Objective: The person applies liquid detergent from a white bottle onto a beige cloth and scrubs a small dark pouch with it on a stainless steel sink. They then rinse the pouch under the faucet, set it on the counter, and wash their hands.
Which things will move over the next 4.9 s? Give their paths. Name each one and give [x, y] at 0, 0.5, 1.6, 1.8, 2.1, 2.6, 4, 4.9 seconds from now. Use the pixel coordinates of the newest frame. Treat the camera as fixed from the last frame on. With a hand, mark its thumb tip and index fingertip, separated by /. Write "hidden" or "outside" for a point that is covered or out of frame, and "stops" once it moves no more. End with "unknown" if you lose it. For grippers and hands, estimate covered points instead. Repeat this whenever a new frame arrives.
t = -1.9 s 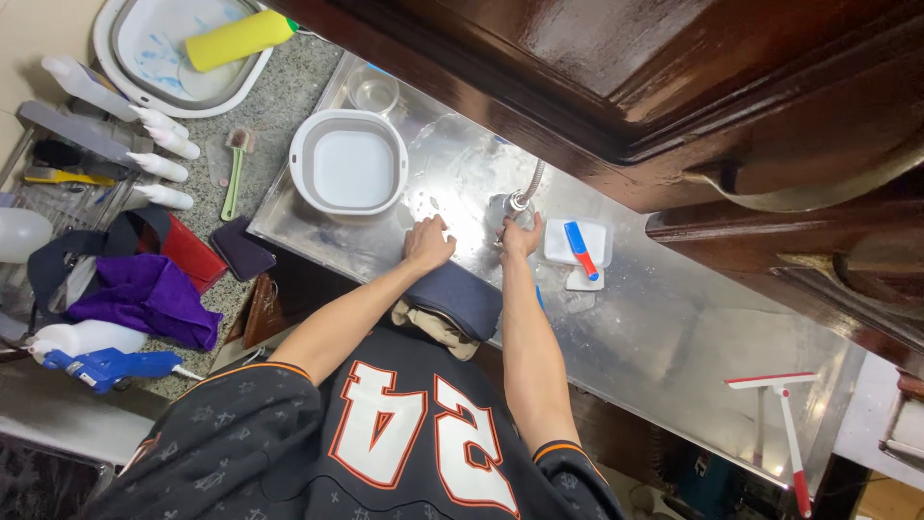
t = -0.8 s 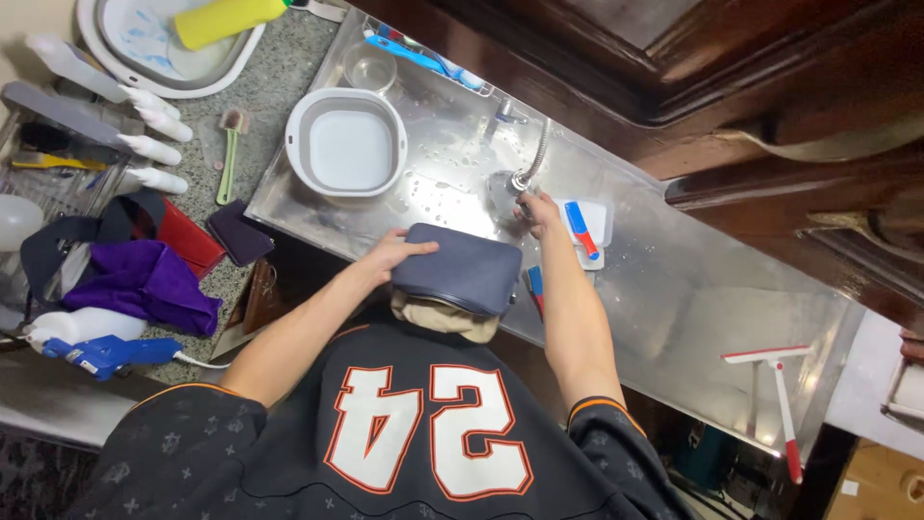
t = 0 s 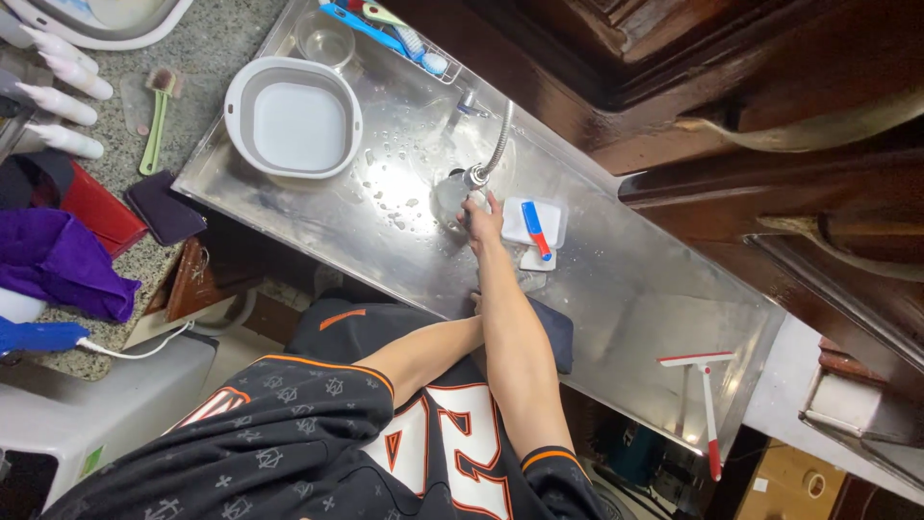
black toothbrush: hidden [478, 221] [478, 236] [476, 232] [478, 215] [474, 216] [469, 215] [459, 221]
small clear bowl: [455, 202] [463, 206] [469, 177] [463, 183] [467, 205] [459, 201] [457, 194] [453, 202]
left hand: [528, 296]/[505, 277] [452, 230]/[460, 235] [469, 187]/[453, 148] [470, 196]/[463, 150] [463, 186]/[461, 168] [456, 177]/[464, 167] [451, 177]/[458, 165] [439, 183]/[440, 173]
right hand: [464, 205]/[488, 193] [475, 207]/[488, 203] [478, 217]/[470, 218] [475, 216]/[470, 214] [474, 215]/[475, 210] [482, 223]/[483, 214] [482, 218]/[484, 213] [465, 220]/[467, 216]

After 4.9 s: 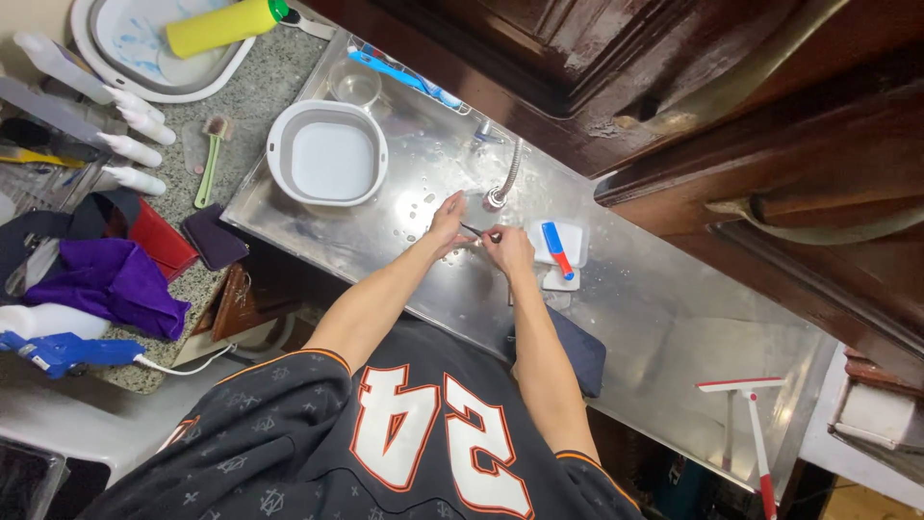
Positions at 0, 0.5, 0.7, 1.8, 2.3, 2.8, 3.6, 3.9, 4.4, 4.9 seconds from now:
black toothbrush: [479, 233] [481, 217] [485, 241] [497, 237] [490, 240] [517, 230] [459, 256] [455, 273] stops
small clear bowl: [475, 220] [466, 222] [465, 225] [465, 222] [462, 205] [459, 203] [445, 221] [427, 224] [408, 215] [402, 228]
left hand: [461, 201]/[462, 192] [457, 205]/[458, 197] [456, 204]/[458, 194] [453, 201]/[453, 192] [459, 191]/[459, 153] [452, 182]/[449, 178] [435, 219]/[450, 204] [419, 218]/[433, 206] [416, 227]/[399, 202] [412, 230]/[391, 208]
right hand: [487, 235]/[489, 231] [482, 220]/[484, 217] [491, 242]/[494, 239] [493, 241]/[498, 237] [494, 244]/[492, 247] [512, 242]/[510, 241] [461, 272]/[472, 264] [468, 224]/[483, 217] [462, 166]/[492, 146] [446, 194]/[467, 181]

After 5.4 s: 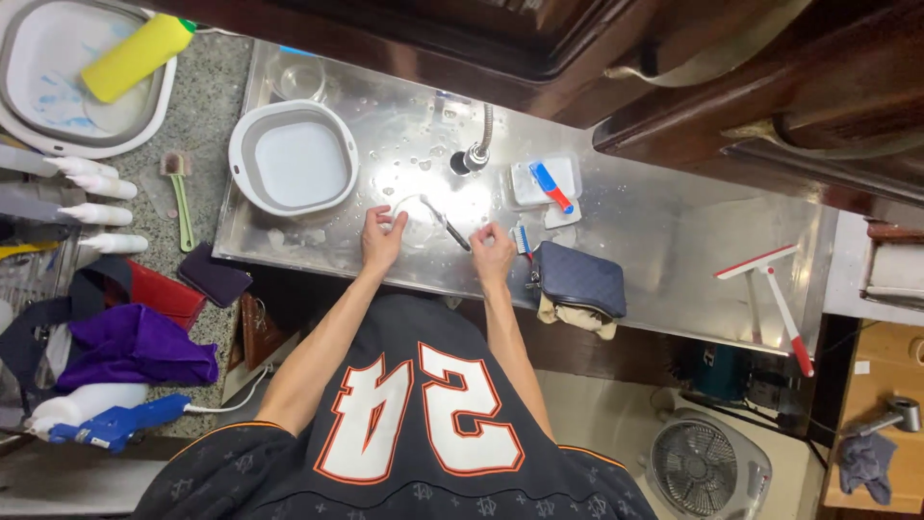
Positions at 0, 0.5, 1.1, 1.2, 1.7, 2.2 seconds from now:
left hand: [407, 219]/[388, 212] [411, 219]/[403, 202] [437, 210]/[425, 196] [442, 210]/[433, 197] [454, 234]/[445, 205] [419, 213]/[415, 185]
right hand: [472, 233]/[481, 237] [471, 259]/[491, 226] [475, 238]/[471, 221] [481, 235]/[477, 209] [512, 230]/[526, 197] [530, 235]/[545, 198]

